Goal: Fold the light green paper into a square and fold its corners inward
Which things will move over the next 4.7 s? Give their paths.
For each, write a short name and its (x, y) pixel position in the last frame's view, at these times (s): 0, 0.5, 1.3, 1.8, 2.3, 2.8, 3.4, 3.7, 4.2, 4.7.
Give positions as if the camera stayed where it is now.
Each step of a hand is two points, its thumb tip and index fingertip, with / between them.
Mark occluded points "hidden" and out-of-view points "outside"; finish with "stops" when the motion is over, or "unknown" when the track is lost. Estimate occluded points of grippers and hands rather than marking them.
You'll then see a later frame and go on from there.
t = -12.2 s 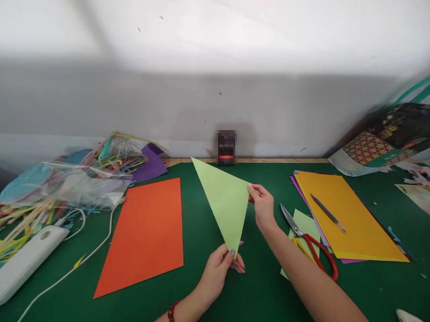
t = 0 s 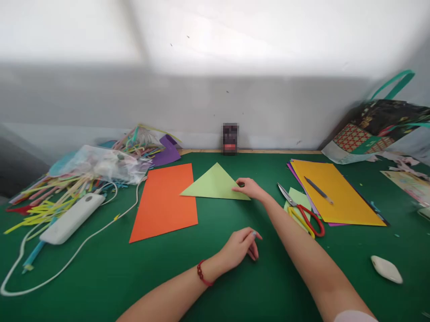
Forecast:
light green folded paper triangle: (216, 184) (219, 197) (219, 191) (219, 200) (221, 201) (217, 199) (218, 202) (217, 202) (210, 205) (207, 205)
left hand: (258, 229)/(260, 239) (229, 206)/(231, 205) (227, 202)/(230, 212) (236, 213)/(235, 226) (237, 214)/(235, 232) (233, 212)/(230, 230) (237, 215)/(236, 232) (238, 216)/(238, 230) (238, 216)/(236, 232) (236, 213)/(234, 226)
right hand: (231, 186)/(236, 187) (243, 200)/(245, 200) (243, 200)/(242, 220) (235, 210)/(238, 226) (246, 206)/(248, 229) (266, 196)/(261, 222) (239, 209)/(244, 231) (240, 209)/(242, 231) (238, 211)/(241, 234) (248, 200)/(248, 228)

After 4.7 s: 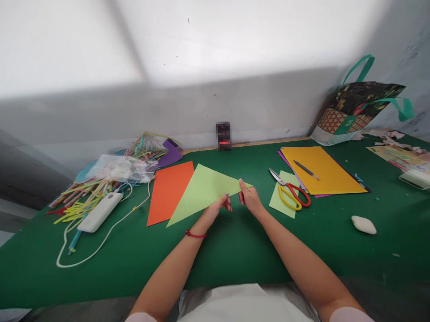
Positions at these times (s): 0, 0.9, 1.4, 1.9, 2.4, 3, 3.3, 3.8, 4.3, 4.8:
light green folded paper triangle: (206, 190) (201, 192) (212, 174) (216, 176) (212, 181) (220, 182) (221, 182) (226, 178) (239, 175) (244, 179)
left hand: (229, 192)/(230, 204) (227, 187)/(229, 201) (217, 183)/(222, 193) (219, 187)/(225, 196) (217, 186)/(223, 198) (223, 188)/(225, 207) (223, 188)/(222, 207) (214, 184)/(220, 203) (216, 184)/(218, 200) (225, 189)/(224, 203)
right hand: (238, 180)/(241, 203) (241, 177)/(241, 190) (249, 172)/(247, 183) (238, 179)/(240, 193) (234, 181)/(238, 195) (225, 193)/(230, 205) (223, 194)/(229, 208) (230, 188)/(232, 202) (233, 185)/(234, 196) (228, 191)/(231, 201)

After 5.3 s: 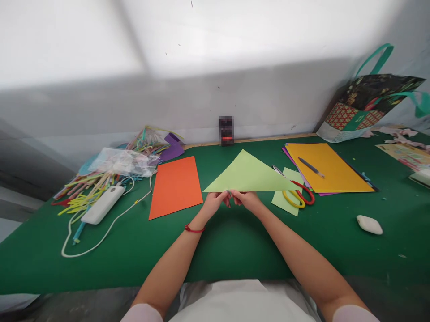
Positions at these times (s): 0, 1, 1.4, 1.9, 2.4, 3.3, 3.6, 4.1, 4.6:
light green folded paper triangle: (247, 174) (238, 177) (238, 177) (243, 173) (248, 169) (251, 168) (250, 168) (244, 168) (241, 169)
left hand: (231, 190)/(229, 199) (231, 190)/(231, 201) (228, 188)/(225, 204) (221, 181)/(224, 198) (211, 177)/(220, 175) (217, 179)/(225, 176) (213, 179)/(228, 182) (226, 185)/(228, 189) (231, 190)/(228, 195)
right hand: (228, 190)/(235, 201) (232, 184)/(235, 196) (229, 187)/(235, 199) (232, 183)/(238, 195) (238, 178)/(241, 181) (241, 176)/(244, 177) (240, 176)/(243, 178) (238, 179)/(242, 179) (244, 173)/(249, 180)

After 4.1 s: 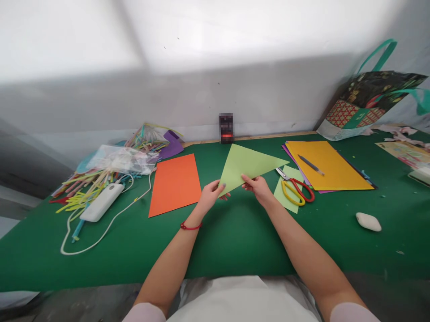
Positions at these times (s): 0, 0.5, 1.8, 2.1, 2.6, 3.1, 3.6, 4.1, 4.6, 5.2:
light green folded paper triangle: (245, 165) (242, 166) (248, 218) (246, 218) (252, 222) (251, 222) (248, 216) (252, 221) stops
left hand: (226, 182)/(228, 187) (231, 187)/(228, 192) (236, 191)/(237, 190) (234, 192)/(234, 192) (224, 184)/(227, 183) (225, 183)/(225, 184) (218, 179)/(219, 180) (223, 182)/(223, 181) (228, 185)/(228, 187) (227, 183)/(224, 193)
right hand: (238, 176)/(242, 177) (244, 171)/(249, 178) (239, 190)/(235, 194) (237, 191)/(233, 196) (238, 195)/(236, 200) (238, 195)/(234, 199) (238, 191)/(238, 194) (232, 188)/(234, 192) stops

